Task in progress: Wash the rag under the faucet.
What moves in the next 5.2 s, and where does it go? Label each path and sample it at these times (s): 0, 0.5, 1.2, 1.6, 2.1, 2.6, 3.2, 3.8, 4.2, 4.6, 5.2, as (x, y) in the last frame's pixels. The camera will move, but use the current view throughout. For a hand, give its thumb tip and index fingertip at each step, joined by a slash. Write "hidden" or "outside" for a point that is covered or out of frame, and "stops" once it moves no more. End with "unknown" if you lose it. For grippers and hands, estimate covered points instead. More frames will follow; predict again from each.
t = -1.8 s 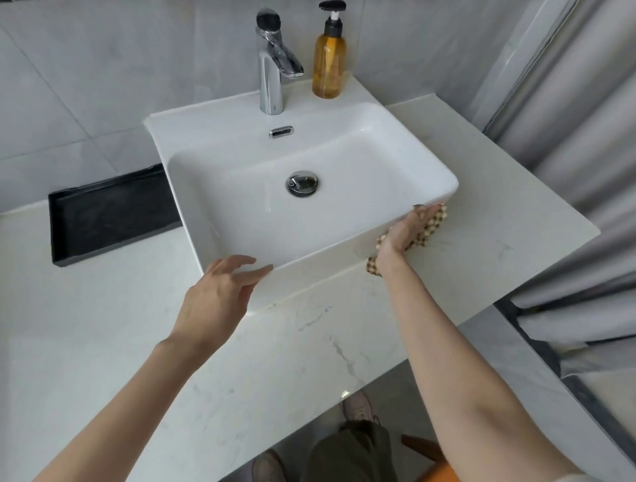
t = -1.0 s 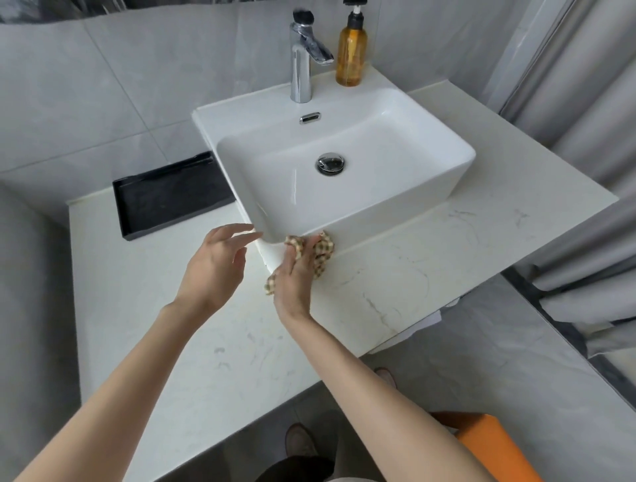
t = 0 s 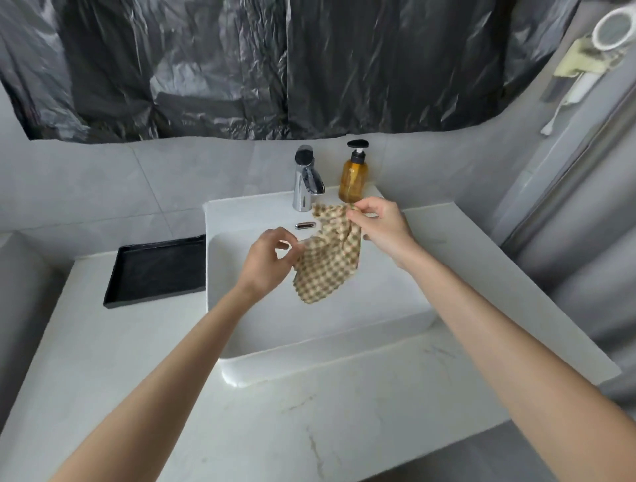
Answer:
beige checkered rag: (327, 253) (300, 235) (319, 226) (312, 226) (320, 230) (319, 246) (321, 248) (334, 237) (337, 244) (319, 239) (318, 249)
left hand: (303, 245)/(299, 250) (297, 205)/(296, 209) (302, 201)/(300, 205) (301, 200)/(299, 204) (294, 203)/(294, 207) (305, 206)/(313, 214) (309, 214)/(318, 220) (317, 238)/(302, 211) (302, 221)/(308, 223) (303, 208)/(305, 213) (306, 206)/(309, 209)
right hand: (346, 210)/(347, 211) (323, 163)/(318, 153) (299, 153)/(302, 154) (334, 186)/(331, 179) (326, 199)/(326, 210) (312, 203)/(311, 214) (318, 201)/(313, 214) (326, 212)/(324, 216) (330, 231)/(335, 234) (320, 203)/(319, 216) (311, 202)/(307, 215)

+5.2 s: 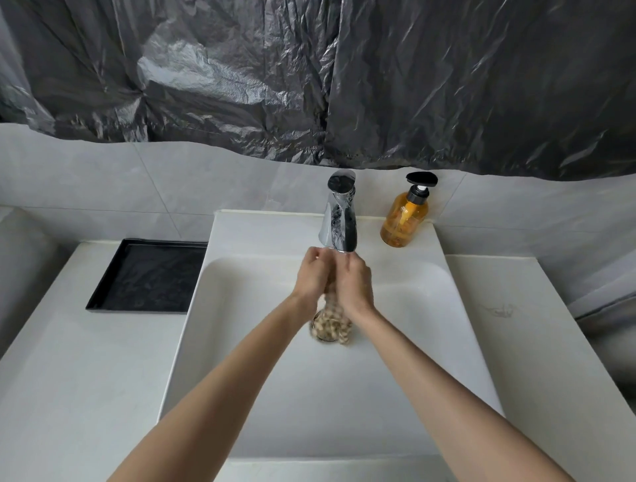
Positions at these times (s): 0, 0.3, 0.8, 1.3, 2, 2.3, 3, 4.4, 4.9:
beige checkered rag: (332, 316) (330, 319) (340, 312) (346, 286) (326, 316) (332, 297) (329, 285) (336, 280) (332, 271)
left hand: (330, 252)/(332, 258) (325, 257)/(328, 266) (332, 259)/(340, 271) (344, 295)/(339, 282) (328, 251)/(328, 266) (332, 246)/(326, 267) (330, 266)/(335, 263) (329, 264)/(329, 259) (333, 261)/(331, 260)
right hand: (338, 248)/(328, 264) (335, 253)/(328, 272) (349, 249)/(339, 264) (363, 255)/(355, 260) (339, 250)/(331, 264) (344, 246)/(332, 260) (333, 251)/(333, 259) (337, 251)/(323, 277) (343, 252)/(335, 261)

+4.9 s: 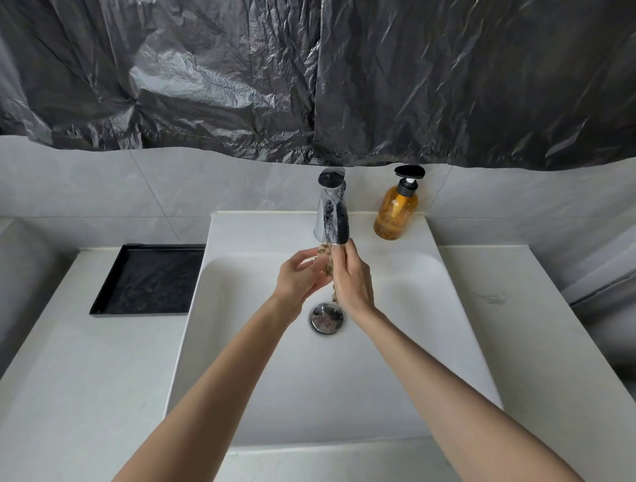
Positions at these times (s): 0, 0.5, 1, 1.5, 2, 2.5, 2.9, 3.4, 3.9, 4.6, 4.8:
beige checkered rag: (327, 264) (331, 266) (325, 266) (334, 276) (308, 269) (300, 284) (323, 308) (364, 315) (390, 323) (363, 310) (358, 303)
left hand: (328, 255)/(326, 254) (327, 256)/(322, 258) (333, 261)/(329, 272) (320, 264)/(315, 265) (296, 250)/(299, 245) (286, 266)/(293, 249) (261, 305)/(277, 268) (337, 314)/(319, 299) (358, 332)/(340, 274) (347, 268)/(356, 275) (331, 251)/(353, 266)
right hand: (336, 245)/(329, 254) (339, 241)/(328, 266) (338, 245)/(331, 258) (338, 249)/(337, 255) (339, 212)/(327, 176) (308, 264)/(302, 247) (331, 277)/(324, 273) (365, 266)/(354, 259) (373, 260)/(365, 262) (361, 272)/(363, 259) (361, 284)/(367, 253)

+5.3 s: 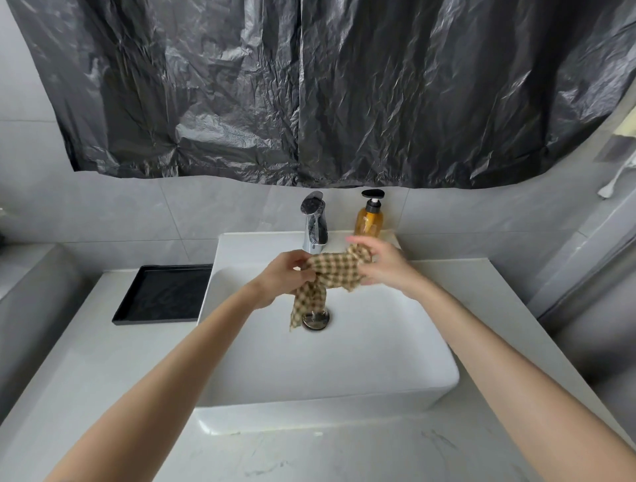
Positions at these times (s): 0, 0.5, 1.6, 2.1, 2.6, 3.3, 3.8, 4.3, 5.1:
beige checkered rag: (328, 274) (329, 268) (319, 286) (302, 289) (314, 279) (308, 286) (316, 280) (313, 285) (314, 294)
left hand: (313, 273)/(319, 266) (312, 249)/(310, 236) (304, 270)/(314, 278) (300, 278)/(298, 290) (306, 270)/(312, 268) (303, 279)/(299, 287) (296, 278)/(303, 255) (299, 288)/(296, 303) (305, 297)/(295, 311)
right hand: (360, 270)/(341, 240) (314, 282)/(315, 274) (311, 288)/(316, 295) (309, 293)/(304, 272) (309, 280)/(318, 282) (315, 289)/(314, 274) (307, 272)/(314, 277) (298, 294)/(314, 281) (309, 303)/(327, 287)

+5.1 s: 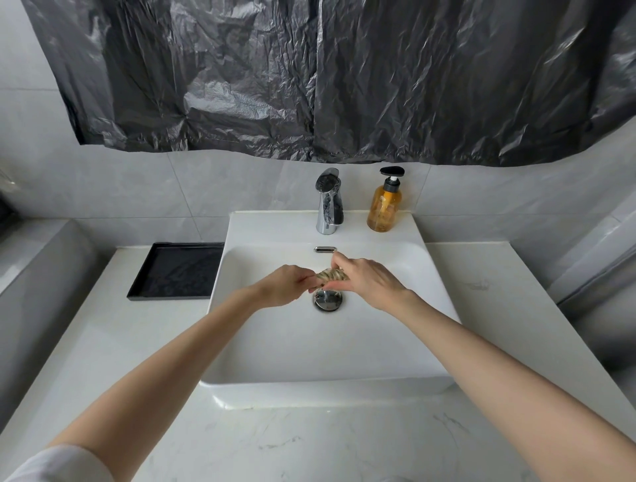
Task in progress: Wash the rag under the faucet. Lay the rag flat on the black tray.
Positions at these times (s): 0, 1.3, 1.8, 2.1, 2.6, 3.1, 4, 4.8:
beige checkered rag: (329, 276) (283, 267) (126, 303) (72, 310) (46, 327) (69, 295) outside (51, 288)
left hand: (320, 278)/(309, 293) (275, 283)/(268, 254) (97, 274)/(107, 295) (3, 270)/(21, 289) (21, 312)/(38, 295) (8, 277)/(33, 287) outside outside
right hand: (323, 285)/(342, 269) (283, 234)/(281, 239) (151, 248)/(172, 248) (104, 292)/(112, 276) (63, 286)/(87, 289) (111, 280)/(128, 273) (65, 280)/(81, 223) (123, 267)/(109, 259)

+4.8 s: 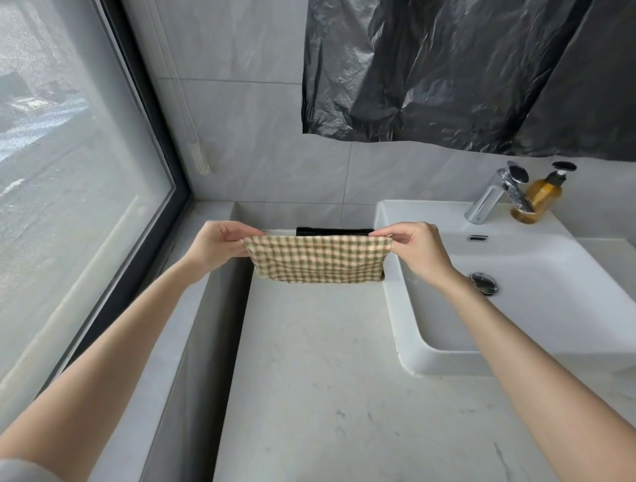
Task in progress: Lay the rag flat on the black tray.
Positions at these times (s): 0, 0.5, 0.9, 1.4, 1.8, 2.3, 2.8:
beige checkered rag: (318, 258) (324, 271) (322, 273) (323, 251) (332, 247) stops
left hand: (255, 245)/(262, 237) (266, 257)/(279, 257) (265, 256)/(282, 263) (276, 246)/(281, 243) (300, 235)/(303, 237) (302, 234)/(302, 235) (313, 248)/(316, 240)
right hand: (383, 242)/(372, 234) (385, 261)/(369, 260) (381, 263)/(368, 259) (368, 240)/(373, 237) (373, 223)/(373, 223) (366, 226)/(363, 226) (348, 251)/(340, 240)

